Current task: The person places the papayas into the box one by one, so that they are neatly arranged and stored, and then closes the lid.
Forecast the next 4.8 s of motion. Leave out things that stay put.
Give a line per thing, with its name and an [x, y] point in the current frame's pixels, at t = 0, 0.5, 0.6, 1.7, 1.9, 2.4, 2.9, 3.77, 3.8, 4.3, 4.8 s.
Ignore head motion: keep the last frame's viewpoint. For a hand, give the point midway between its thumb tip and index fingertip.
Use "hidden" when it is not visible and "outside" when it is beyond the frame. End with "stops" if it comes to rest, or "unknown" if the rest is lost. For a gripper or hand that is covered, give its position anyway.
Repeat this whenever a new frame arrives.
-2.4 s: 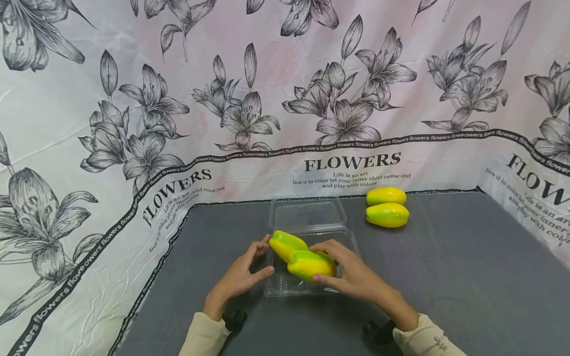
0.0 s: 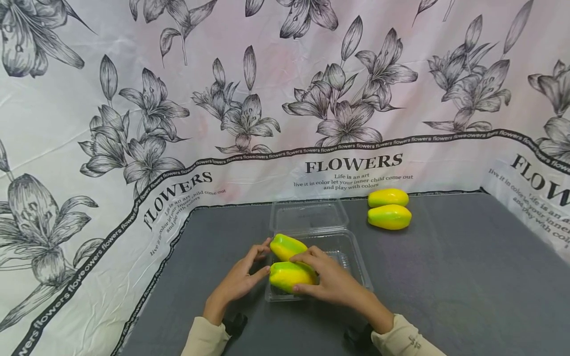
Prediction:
right hand: [295, 273] [296, 274] [296, 274] [308, 263] [309, 261] [320, 250] [336, 237] [358, 222] [359, 221] [369, 218] [375, 217]

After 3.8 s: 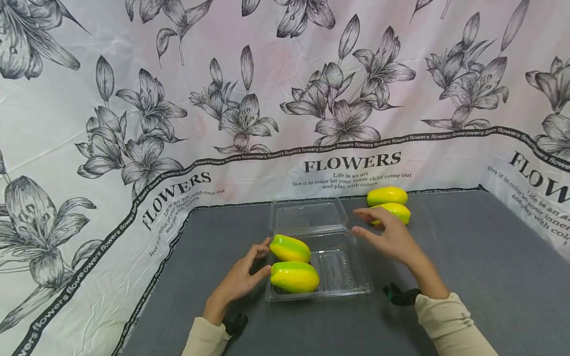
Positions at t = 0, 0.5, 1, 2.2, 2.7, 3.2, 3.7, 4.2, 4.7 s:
right hand: [357, 220] [368, 216] [373, 216] [383, 214] [385, 213] [387, 212] stops

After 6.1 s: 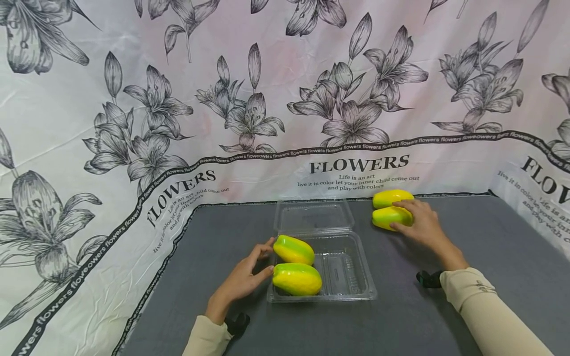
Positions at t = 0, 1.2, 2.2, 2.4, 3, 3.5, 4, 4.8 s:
yellow-green papaya: [394, 219] [394, 223] [395, 223] [396, 224] [398, 227] [393, 229] [387, 228] [381, 230]
right hand: [395, 214] [392, 220] [393, 221] [395, 221] [398, 223] [396, 224] [391, 222] [384, 223]

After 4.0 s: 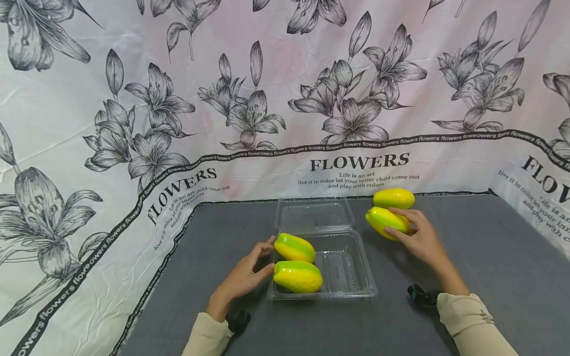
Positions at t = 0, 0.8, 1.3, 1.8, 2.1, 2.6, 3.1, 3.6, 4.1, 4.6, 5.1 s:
yellow-green papaya: [387, 223] [381, 225] [379, 225] [377, 223] [375, 223] [370, 221] [365, 221] [355, 226] [348, 231] [342, 234] [336, 242]
right hand: [391, 218] [384, 220] [382, 219] [381, 219] [378, 218] [374, 216] [369, 216] [359, 221] [352, 227] [347, 231] [340, 238]

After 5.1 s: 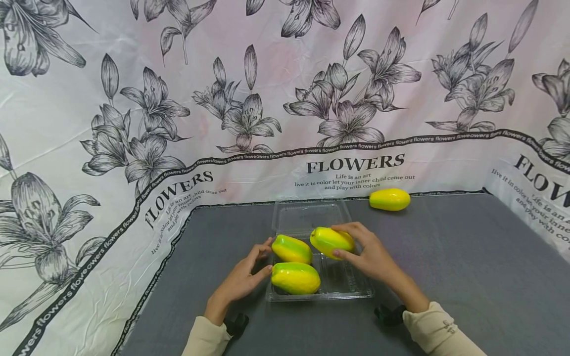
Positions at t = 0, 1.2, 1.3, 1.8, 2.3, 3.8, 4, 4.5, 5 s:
right hand: [337, 239] [332, 245] [332, 245] [332, 245] [333, 245] [341, 235] [343, 234] [350, 229] [359, 226]

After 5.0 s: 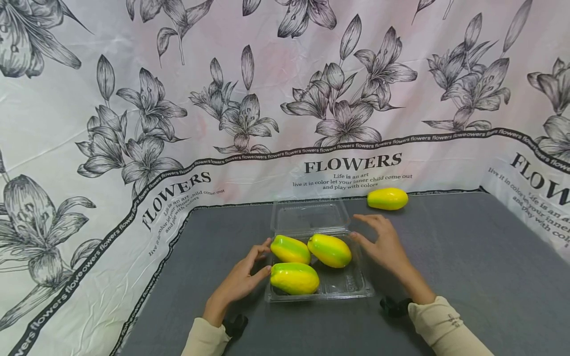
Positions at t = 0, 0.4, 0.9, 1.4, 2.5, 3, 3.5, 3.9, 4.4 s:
right hand: [357, 225] [359, 224] [367, 220] [377, 215] [383, 211] [387, 204] [391, 199] [386, 196] [385, 193]

